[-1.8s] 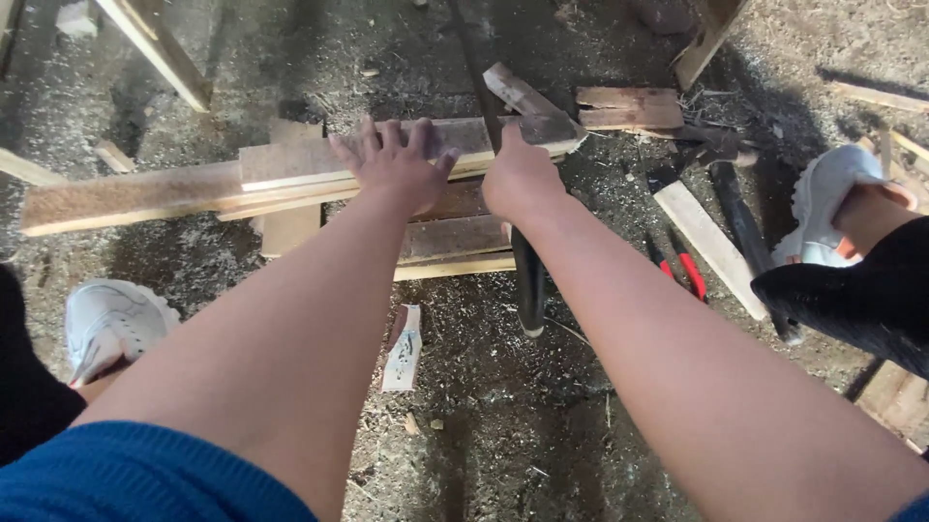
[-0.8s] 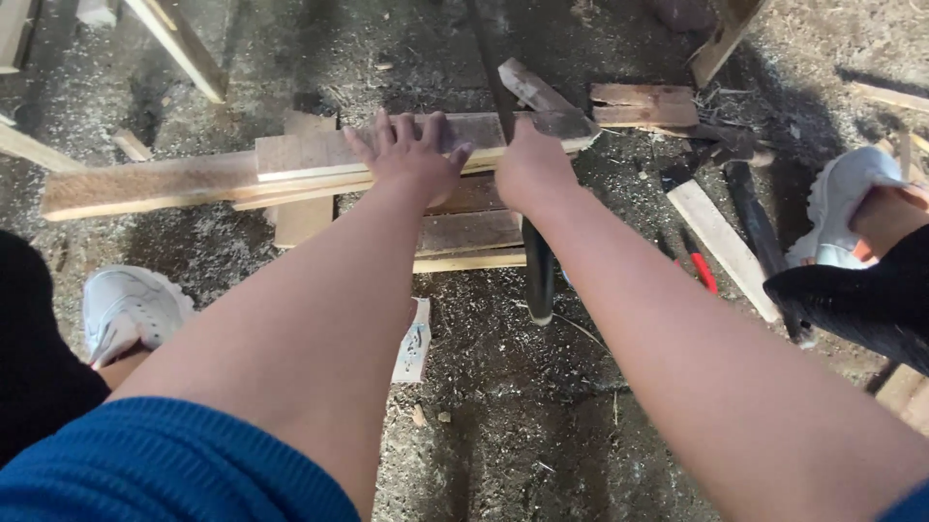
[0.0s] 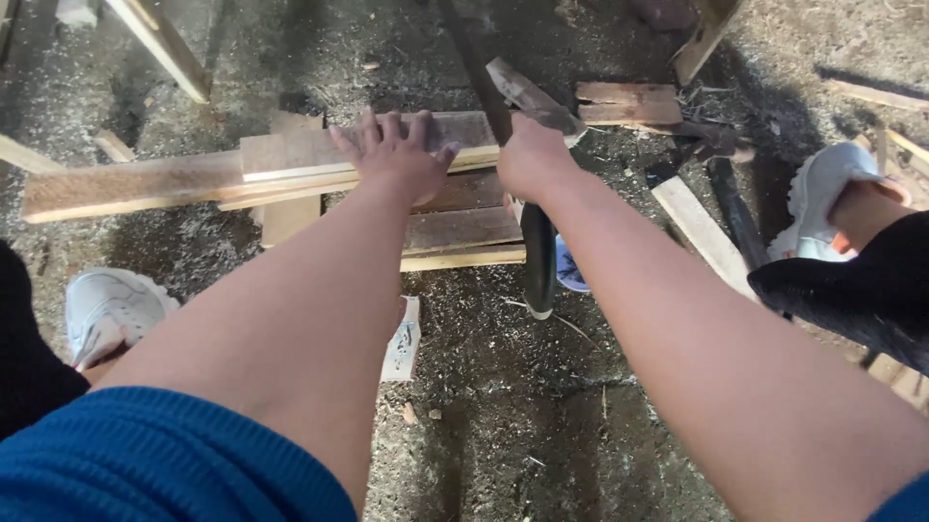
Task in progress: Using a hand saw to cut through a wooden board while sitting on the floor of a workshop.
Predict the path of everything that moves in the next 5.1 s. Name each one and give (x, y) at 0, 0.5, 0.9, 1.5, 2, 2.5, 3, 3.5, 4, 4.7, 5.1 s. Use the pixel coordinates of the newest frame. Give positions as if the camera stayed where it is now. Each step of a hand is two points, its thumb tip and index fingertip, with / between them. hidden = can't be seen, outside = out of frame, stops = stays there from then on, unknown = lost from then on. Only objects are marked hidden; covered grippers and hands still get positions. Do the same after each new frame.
hand saw with black handle: (514, 157) (506, 185) (511, 157) (509, 153) (509, 175) (506, 158) (508, 166) (506, 183) (506, 170) (507, 172) (511, 160)
right hand: (518, 148)/(515, 140) (513, 199)/(504, 171) (509, 165)/(508, 156) (510, 156)/(508, 146) (500, 188)/(514, 166) (501, 203)/(510, 166) (504, 174)/(509, 167) (498, 203)/(501, 203) (497, 179)/(499, 175) (493, 190)/(493, 179) (508, 174)/(511, 175)

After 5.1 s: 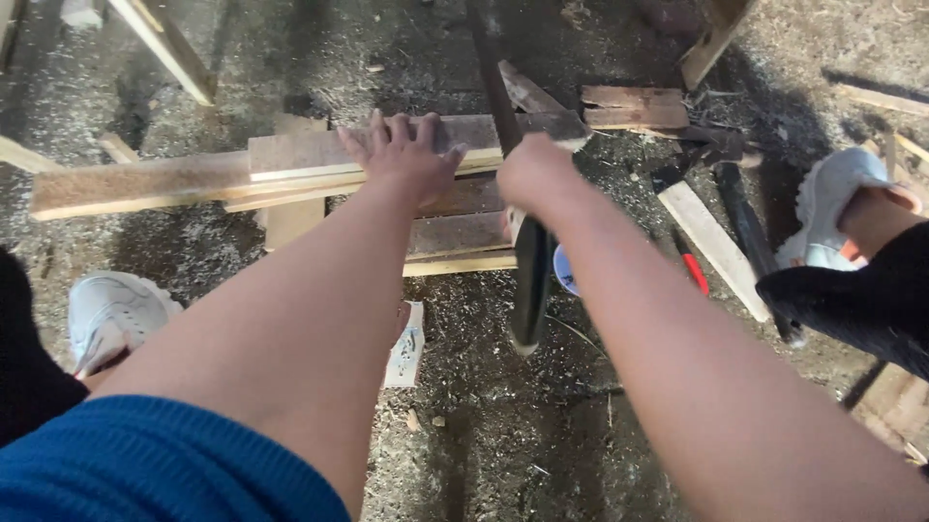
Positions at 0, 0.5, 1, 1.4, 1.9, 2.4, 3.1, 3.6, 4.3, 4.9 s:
hand saw with black handle: (517, 165) (512, 181) (509, 170) (522, 161) (516, 170) (515, 175) (523, 228) (526, 239) (528, 227) (546, 239)
left hand: (464, 143)/(436, 118) (462, 144)/(435, 117) (467, 145)/(436, 118) (464, 143)/(436, 120) (463, 141)/(437, 120) (466, 143)/(437, 116) (464, 141)/(436, 116) (462, 142)/(432, 116) (462, 143)/(433, 114) (434, 182)/(415, 132)
right hand: (514, 179)/(517, 180) (504, 194)/(508, 196) (503, 191)/(512, 173) (526, 162)/(524, 172) (515, 182)/(517, 183) (504, 201)/(509, 203) (520, 261)/(525, 251) (525, 261)/(539, 233) (521, 262)/(519, 257) (547, 254)/(538, 253)

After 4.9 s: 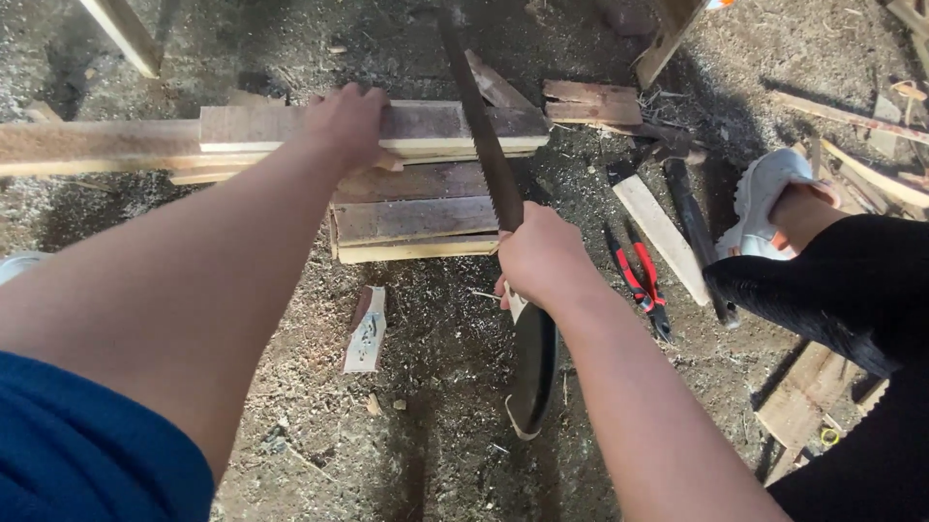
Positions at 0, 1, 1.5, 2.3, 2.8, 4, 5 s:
hand saw with black handle: (511, 220) (515, 223) (517, 220) (562, 199) (584, 225) (613, 236) (613, 240)
left hand: (401, 167)/(382, 116) (393, 159)/(374, 121) (395, 160)/(369, 126) (436, 148)/(400, 115) (438, 144)/(401, 108) (424, 151)/(399, 117) (419, 156)/(394, 115)
right hand: (512, 235)/(503, 235) (515, 237)/(506, 235) (513, 230)/(508, 234) (549, 195)/(544, 201) (587, 228)/(565, 212) (605, 238)/(593, 234) (608, 250)/(598, 241)

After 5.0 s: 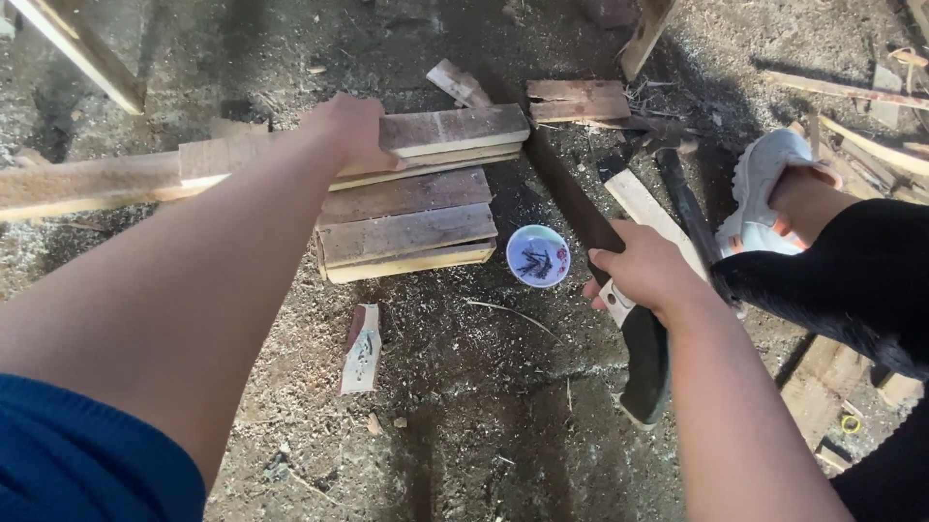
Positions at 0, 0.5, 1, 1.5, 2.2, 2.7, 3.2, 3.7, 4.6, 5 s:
hand saw with black handle: (601, 241) (592, 243) (585, 241) (600, 234) (477, 204) (467, 193) (451, 174) (451, 191) (459, 164) (459, 169)
left hand: (401, 169)/(373, 130) (404, 169)/(362, 143) (398, 172)/(362, 151) (392, 165)/(369, 131) (406, 138)/(372, 104) (404, 137)/(371, 104) (400, 137)/(371, 116) stops
right hand: (596, 252)/(586, 242) (588, 254)/(576, 247) (583, 255)/(571, 256) (571, 257)/(574, 230) (474, 227)/(489, 148) (467, 219)/(474, 133) (455, 203)/(453, 127) (457, 234)/(453, 147) (465, 186)/(450, 108) (431, 208)/(448, 180)

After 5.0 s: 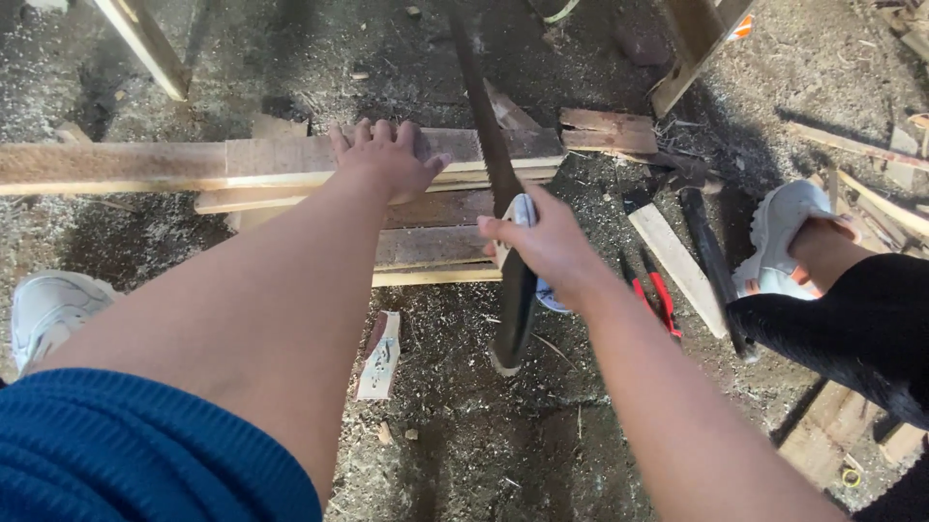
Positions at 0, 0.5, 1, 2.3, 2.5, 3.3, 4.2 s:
hand saw with black handle: (507, 191) (507, 192) (503, 176) (494, 163) (498, 180) (499, 198) (490, 179)
right hand: (477, 227)/(492, 200) (491, 232)/(514, 216) (482, 204)/(510, 193) (477, 212)/(505, 181) (471, 227)/(505, 185) (470, 254)/(503, 212) (477, 241)/(504, 202)

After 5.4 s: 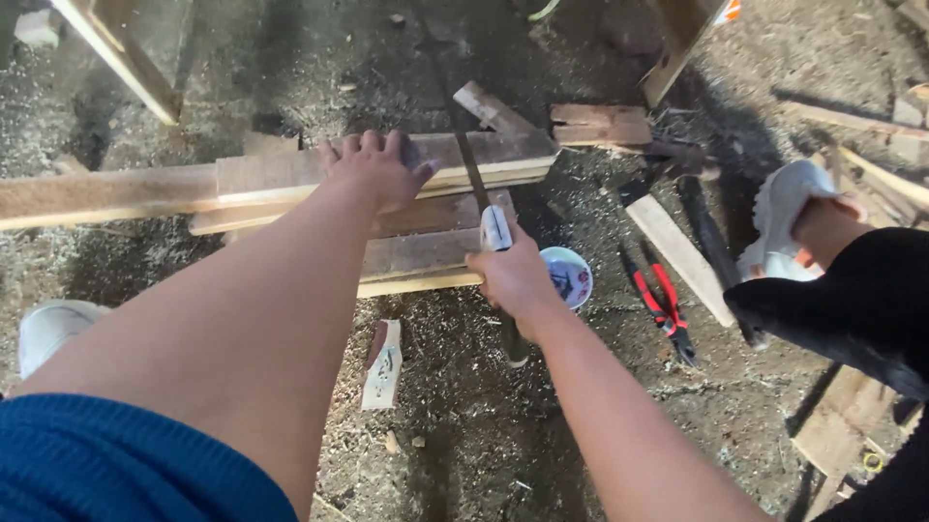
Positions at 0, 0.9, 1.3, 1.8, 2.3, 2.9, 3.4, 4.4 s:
hand saw with black handle: (482, 197) (486, 163) (480, 159) (480, 161) (483, 158) (483, 158) (484, 153) (488, 188)
right hand: (466, 256)/(494, 223) (472, 212)/(499, 181) (465, 204)/(494, 174) (467, 210)/(495, 175) (466, 206)/(490, 175) (469, 203)/(496, 173) (469, 202)/(497, 172) (468, 256)/(500, 214)

